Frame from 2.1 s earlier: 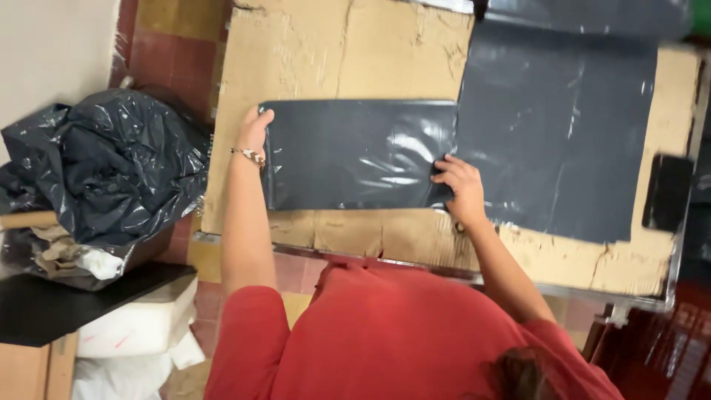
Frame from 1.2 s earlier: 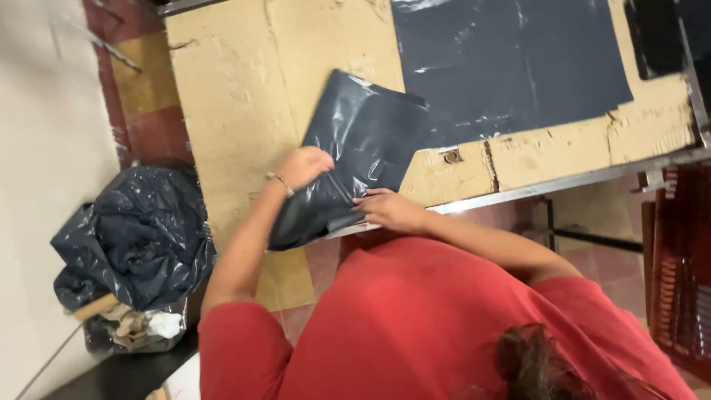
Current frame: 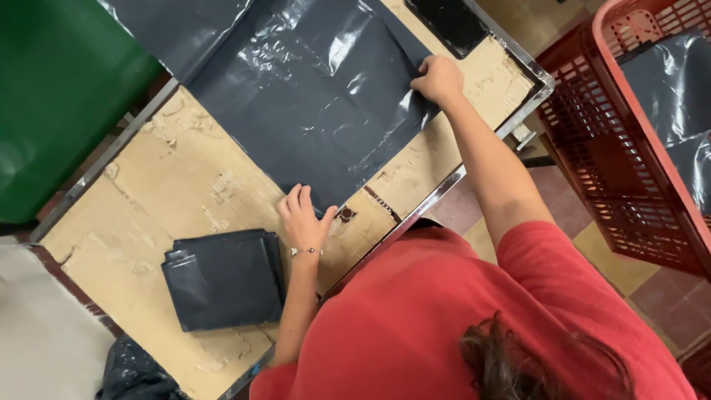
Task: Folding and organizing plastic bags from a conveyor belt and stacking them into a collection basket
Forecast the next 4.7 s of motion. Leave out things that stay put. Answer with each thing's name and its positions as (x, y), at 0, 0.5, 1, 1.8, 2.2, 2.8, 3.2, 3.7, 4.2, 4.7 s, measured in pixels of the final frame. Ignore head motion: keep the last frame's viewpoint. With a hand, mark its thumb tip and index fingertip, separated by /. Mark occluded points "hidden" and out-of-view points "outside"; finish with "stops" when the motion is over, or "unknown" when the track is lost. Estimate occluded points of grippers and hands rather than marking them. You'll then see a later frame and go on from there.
black plastic bag: (300, 78) (300, 82) (295, 92) (280, 75) (336, 211) (316, 122) (316, 115) (306, 120) (324, 146) (345, 168)
left hand: (332, 205)/(308, 187) (329, 198)/(313, 186) (311, 224)/(307, 194) (321, 181)/(320, 171) (405, 366)/(411, 356) (152, 93)/(177, 105) (220, 128)/(207, 132) (326, 130)/(309, 112) (226, 158)/(270, 139) (283, 182)/(248, 179)
right hand: (419, 85)/(421, 76) (415, 69)/(437, 53) (401, 70)/(407, 58) (357, 228)/(346, 213) (492, 222)/(476, 178) outside (335, 2)/outside (322, 21)/outside (367, 60)/(368, 53) (438, 144)/(422, 136)

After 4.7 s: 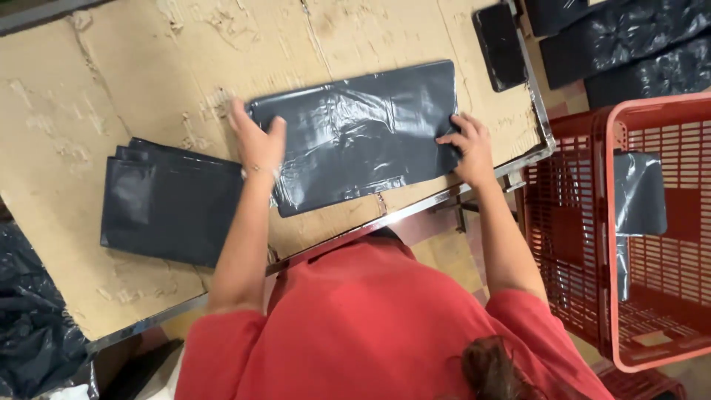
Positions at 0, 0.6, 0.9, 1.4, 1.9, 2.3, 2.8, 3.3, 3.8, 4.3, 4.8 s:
black plastic bag: (172, 204) (172, 204) (172, 204) (172, 204) (172, 204) (172, 204) (181, 211) (209, 245) hidden hidden hidden
black plastic bag: (361, 136) (392, 128) (417, 126) (428, 133) (377, 175) (293, 182) (287, 216) (189, 192) (178, 198) (201, 209) (494, 185)
left hand: (284, 123)/(249, 103) (398, 184)/(393, 183) (376, 87)/(380, 111) (394, 103)/(379, 91) (323, 193)/(288, 183) (142, 208)/(119, 212) (141, 206)/(130, 195) (103, 216)/(100, 210) (153, 192)/(96, 182) (178, 192)/(160, 175) (456, 230)/(446, 211)
right hand: (448, 153)/(438, 139) (382, 208)/(377, 197) (437, 170)/(428, 168) (444, 164)/(438, 169) (417, 170)/(415, 155) (331, 183)/(329, 171) (294, 209)/(298, 184) (230, 193)/(230, 176) (222, 283)/(196, 271) (234, 223)/(237, 159) (541, 210)/(555, 195)

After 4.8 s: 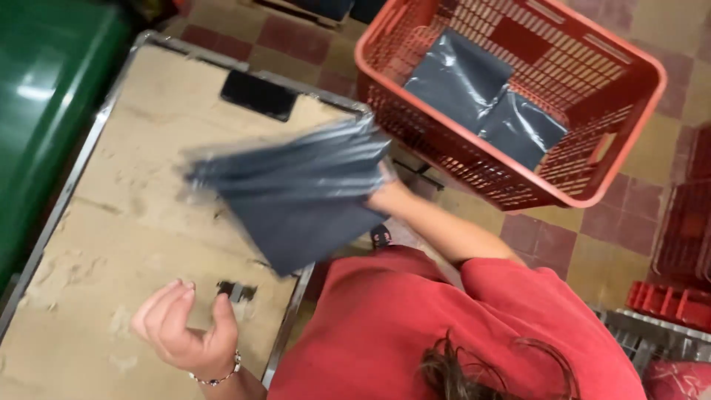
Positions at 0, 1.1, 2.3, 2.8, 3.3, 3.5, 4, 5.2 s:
black plastic bag: (300, 194) (447, 77) stops
black plastic bag: hidden hidden hidden outside outside outside outside (94, 382)
black plastic bag: hidden hidden hidden outside outside (36, 177) (106, 171) (106, 171)
left hand: (219, 293)/(188, 294) (245, 294)/(242, 290) outside/(134, 389) outside/(15, 342) outside/(5, 375) outside outside outside
right hand: (346, 177)/(342, 158) (470, 63)/(493, 40) (144, 264)/(123, 268) (90, 162)/(88, 190) (79, 176)/(100, 182) (203, 231)/(218, 237) outside (141, 295)/(148, 276)

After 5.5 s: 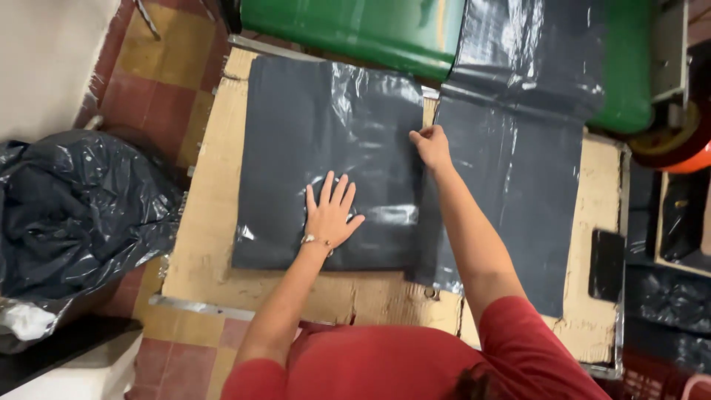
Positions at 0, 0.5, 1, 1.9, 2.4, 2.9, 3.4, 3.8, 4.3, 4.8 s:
black plastic bag: (331, 167) (329, 161) (320, 204) (328, 245) (371, 231) (314, 229) stops
black plastic bag: (517, 128) (517, 128) (517, 128) (517, 128) (517, 128) (476, 195) (488, 185) (489, 188) (524, 206) (542, 378)
left hand: (361, 217)/(353, 184) (362, 198)/(353, 178) (228, 139)/(246, 160) (325, 324)/(317, 315) (316, 211)/(311, 209) (393, 257)/(392, 234) (446, 295)/(460, 265) (454, 283)/(464, 273) (448, 291)/(458, 286) outside
right hand: (409, 132)/(421, 133) (390, 87)/(399, 85) (409, 226)/(406, 223) (327, 313)/(310, 289) (404, 262)/(386, 263) (547, 275)/(575, 289) (531, 268)/(540, 274) (537, 274)/(557, 283) (638, 301)/(658, 286) outside

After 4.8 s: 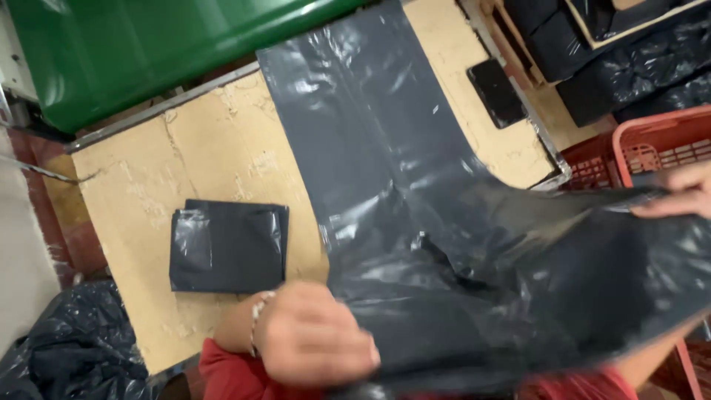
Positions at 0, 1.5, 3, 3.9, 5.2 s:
black plastic bag: (229, 247) (229, 247) (229, 247) (229, 247) (255, 278)
black plastic bag: (428, 233) (366, 119) (405, 172) (438, 171) (220, 234)
left hand: (366, 346)/(369, 348) (317, 110)/(340, 105) (389, 152)/(394, 172) (409, 158)/(399, 155) (159, 266)/(157, 253)
right hand: (639, 197)/(624, 178) (405, 42)/(408, 29) (419, 220)/(412, 211) (473, 178)/(486, 162) (262, 217)/(261, 202)

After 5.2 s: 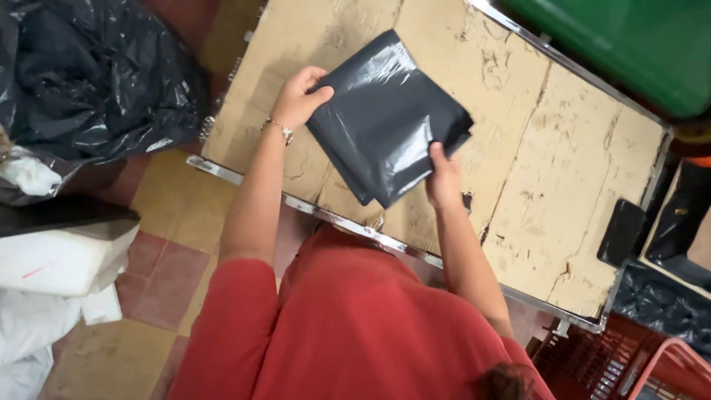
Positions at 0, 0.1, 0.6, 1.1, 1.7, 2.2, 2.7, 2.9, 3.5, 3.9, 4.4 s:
black plastic bag: (391, 117) (377, 115) (383, 111) (384, 131) (562, 271) outside outside outside (610, 394) outside outside
left hand: (333, 87)/(332, 73) (326, 88)/(324, 73) (371, 117)/(350, 66) (372, 94)/(364, 76) (613, 296)/(631, 270) (695, 399)/(709, 398) (602, 378)/(613, 356) (605, 371)/(609, 361) (582, 394)/(581, 377) outside (449, 275)/(445, 274)
right hand: (438, 143)/(440, 129) (419, 141)/(422, 129) (351, 182)/(358, 148) (376, 172)/(405, 131) (562, 318)/(575, 307) outside outside outside (622, 389)/(649, 394) outside (532, 234)/(528, 232)

